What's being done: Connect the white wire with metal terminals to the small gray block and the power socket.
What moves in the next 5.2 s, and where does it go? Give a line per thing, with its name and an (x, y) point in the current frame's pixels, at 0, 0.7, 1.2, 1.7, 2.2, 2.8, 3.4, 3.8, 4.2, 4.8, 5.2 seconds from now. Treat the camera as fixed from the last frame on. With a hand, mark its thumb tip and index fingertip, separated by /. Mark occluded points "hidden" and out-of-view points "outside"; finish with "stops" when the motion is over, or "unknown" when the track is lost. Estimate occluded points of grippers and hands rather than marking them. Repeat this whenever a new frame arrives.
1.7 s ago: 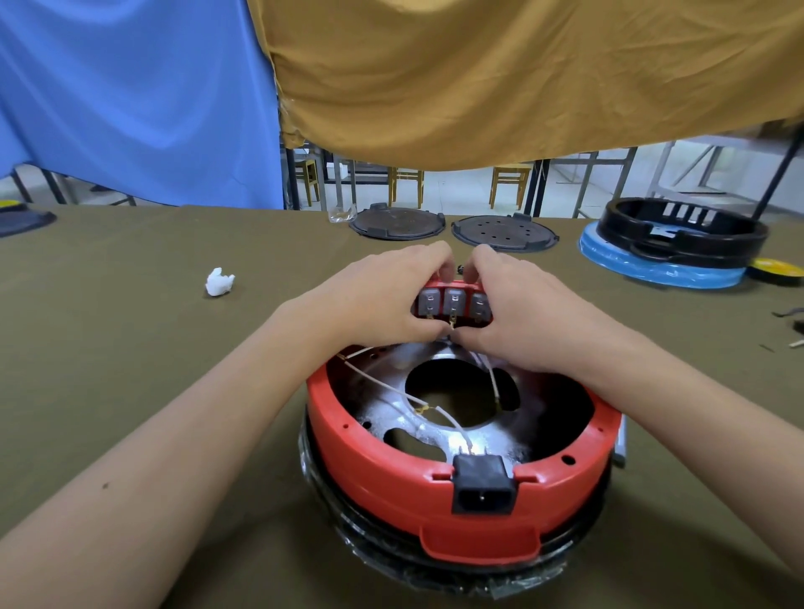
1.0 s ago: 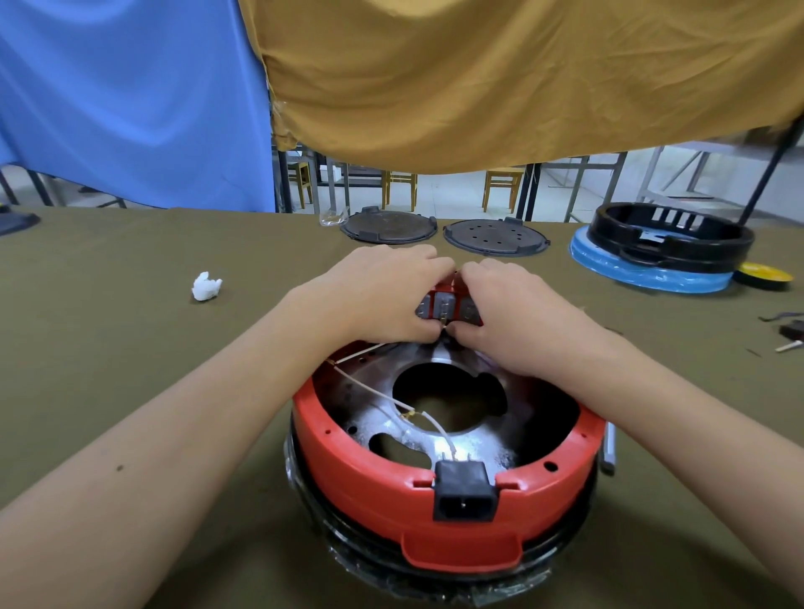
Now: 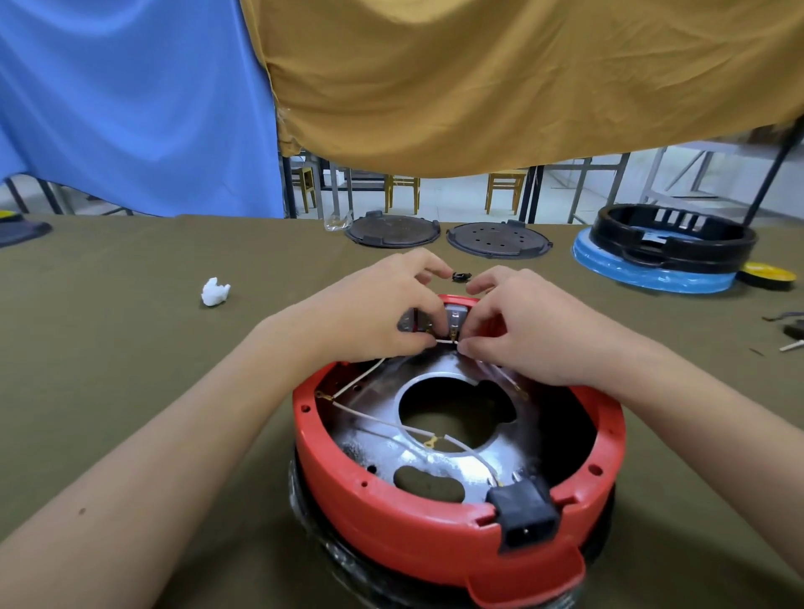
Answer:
long white wire with four spade terminals: (442, 340) (441, 344) (441, 346) (441, 345) (441, 342) (436, 339) (431, 340) (428, 342) stops
left hand: (436, 341)/(442, 338) (442, 347)/(450, 344) (436, 345)/(448, 346) (436, 345)/(446, 345) (441, 337)/(446, 295) (432, 336)/(435, 303) (427, 335)/(443, 300) (421, 338)/(434, 302) (406, 350)/(410, 293) (415, 343)/(411, 319) (408, 345)/(405, 318)
right hand: (454, 342)/(456, 355) (450, 351)/(455, 362) (450, 354)/(454, 351) (454, 348)/(462, 349) (441, 341)/(457, 311) (437, 336)/(447, 307) (431, 333)/(455, 312) (430, 337)/(451, 313) (430, 340)/(447, 304) (419, 341)/(438, 317) (425, 344)/(442, 317)

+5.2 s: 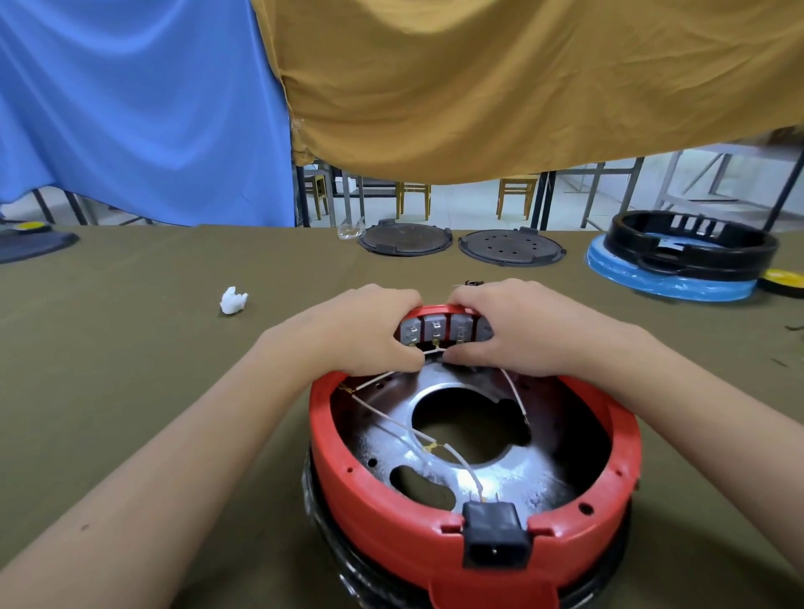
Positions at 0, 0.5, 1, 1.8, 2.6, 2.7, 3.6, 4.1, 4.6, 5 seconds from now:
round red appliance housing: (474, 458) (471, 457) (469, 458) (470, 461) (456, 443) (456, 443) (456, 443) (456, 443) (446, 436) (435, 422)
long white wire with four spade terminals: (438, 352) (438, 351) (448, 350) (449, 351) (455, 342) (455, 343) (455, 344) (453, 346) (454, 334) (454, 334)
white socket wire with ring terminal: (466, 465) (466, 465) (466, 465) (466, 465) (466, 465) (466, 465) (435, 440) (411, 452) (424, 418) (424, 418)
left hand: (422, 354)/(419, 328) (422, 354)/(420, 331) (399, 358)/(409, 342) (406, 375)/(418, 338) (406, 356)/(393, 357) (402, 356)/(385, 362) (409, 427)/(429, 413) (379, 440)/(407, 436) (363, 323)/(393, 316) (378, 308)/(409, 304)
right hand: (438, 353)/(455, 326) (436, 345)/(446, 323) (449, 337)/(426, 311) (512, 375)/(440, 309) (495, 356)/(527, 352) (506, 378)/(532, 362) (502, 378)/(526, 369) (501, 382)/(522, 374) (486, 314)/(504, 308) (543, 274)/(536, 280)

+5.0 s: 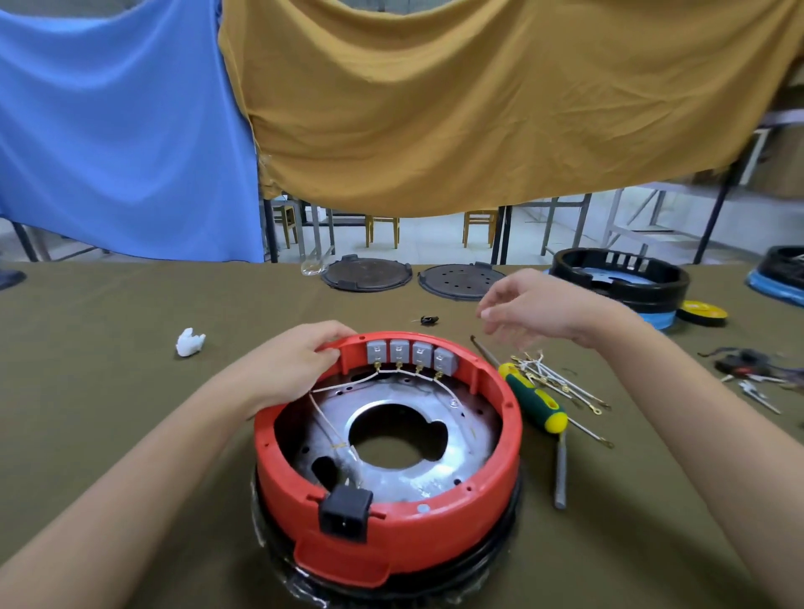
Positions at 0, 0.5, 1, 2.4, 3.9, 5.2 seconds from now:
short white wire with two spade terminals: hidden hidden (531, 327) (534, 348) (388, 307) (399, 339)
left hand: (332, 349)/(362, 343) (333, 346)/(360, 341) (334, 347)/(360, 341) (334, 347)/(362, 341) (396, 343)/(394, 312) (363, 322)/(376, 329)
right hand: (484, 313)/(479, 319) (533, 375)/(515, 361) (536, 334)/(531, 332) (548, 338)/(530, 339) (391, 302)/(393, 317) (396, 332)/(386, 325)

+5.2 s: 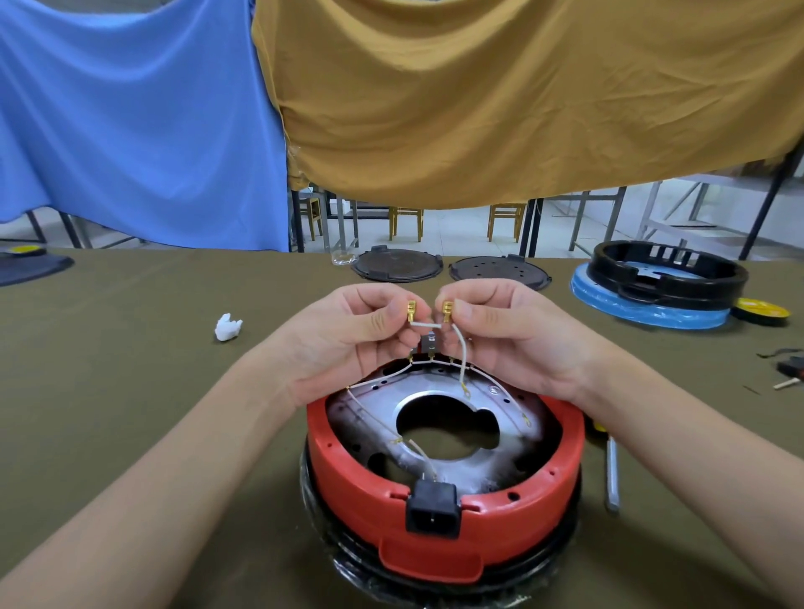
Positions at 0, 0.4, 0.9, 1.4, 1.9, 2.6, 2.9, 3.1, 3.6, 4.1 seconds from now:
round red appliance housing: (445, 452) (445, 452) (445, 452) (445, 452) (461, 484) stops
short white wire with two spade terminals: (450, 326) (453, 347) (433, 284) (424, 322) (421, 381) (421, 374) (421, 375) (420, 374) (421, 371) (436, 371)
left hand: (415, 308)/(425, 316) (420, 326)/(427, 333) (393, 272)/(409, 279) (400, 323)/(403, 304) (388, 361)/(399, 336) (416, 375)/(402, 353) (416, 375)/(402, 352) (417, 373)/(401, 353) (415, 368)/(401, 350) (417, 368)/(421, 334)
right hand: (445, 320)/(436, 311) (453, 335)/(436, 329) (447, 278)/(431, 266) (425, 321)/(428, 327) (427, 381)/(431, 387) (423, 372)/(423, 379) (421, 373)/(421, 376) (419, 371)/(423, 376) (424, 368)/(426, 372) (434, 379)/(449, 372)

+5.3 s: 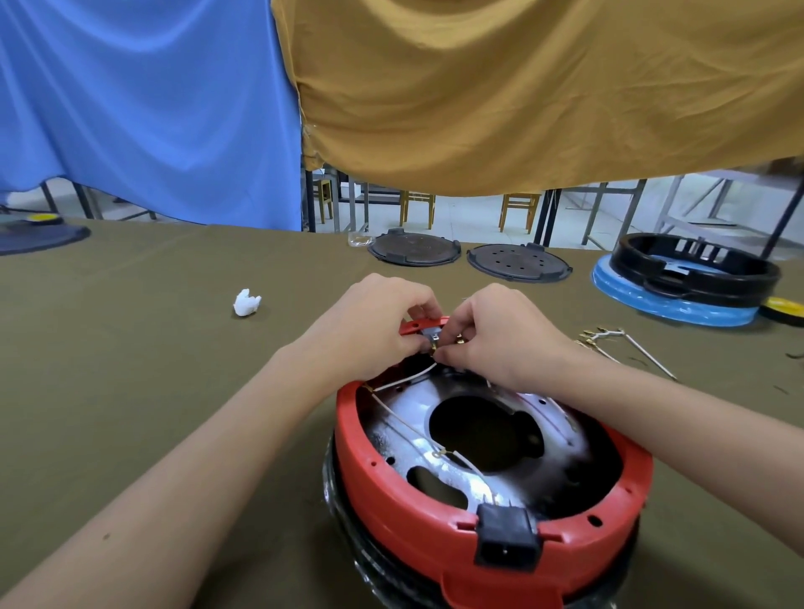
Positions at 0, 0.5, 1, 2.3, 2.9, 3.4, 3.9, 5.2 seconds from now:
round red appliance housing: (491, 463) (490, 464) (490, 467) (497, 467) (498, 466) (471, 470) stops
short white wire with two spade terminals: (437, 348) (435, 347) (432, 341) (425, 348) (424, 350) (454, 360) (450, 357) (448, 362)
left hand: (428, 338)/(439, 319) (430, 338)/(442, 324) (428, 340)/(434, 324) (398, 337)/(421, 326) (406, 349)/(419, 341) (412, 336)/(430, 318) (435, 360)/(441, 358) (435, 365)/(436, 367)
right hand: (433, 349)/(439, 353) (437, 349)/(439, 357) (423, 344)/(442, 344) (415, 357)/(438, 365) (422, 351)/(439, 371) (456, 345)/(458, 343) (441, 369)/(455, 351) (437, 368)/(452, 352)

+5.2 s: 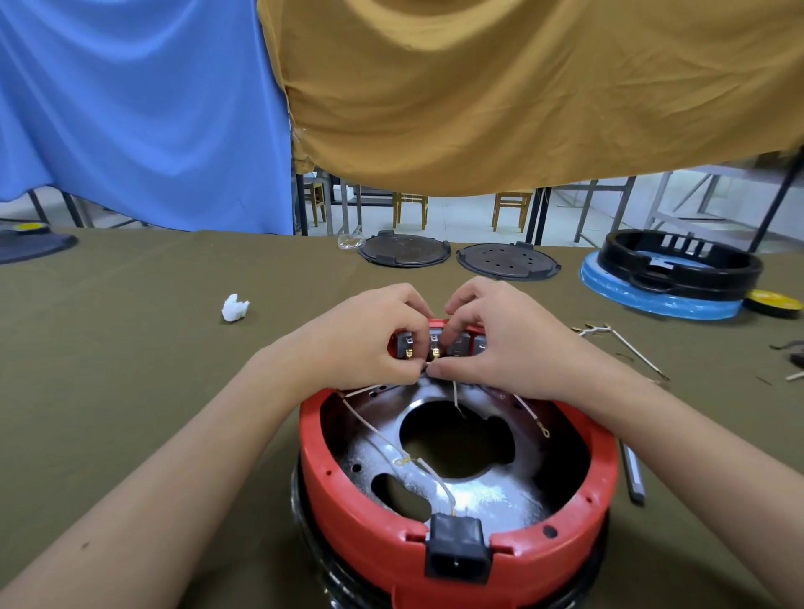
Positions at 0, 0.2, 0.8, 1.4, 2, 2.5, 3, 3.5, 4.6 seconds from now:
short white wire with two spade terminals: (433, 362) (434, 366) (434, 363) (433, 357) (429, 355) (424, 353) (425, 355) (422, 355) (416, 354)
left hand: (421, 365)/(422, 367) (420, 365)/(421, 368) (419, 364)/(421, 367) (422, 356)/(425, 356) (419, 355)/(428, 321) (409, 350)/(428, 322) (408, 348)/(429, 324) (410, 348)/(429, 324) (403, 342)/(426, 317)
right hand: (423, 368)/(438, 352) (426, 374)/(438, 357) (432, 366)/(440, 365) (432, 353)/(441, 361) (428, 351)/(425, 329) (421, 350)/(415, 318) (422, 355)/(413, 321) (422, 349)/(427, 333) (412, 354)/(413, 360)

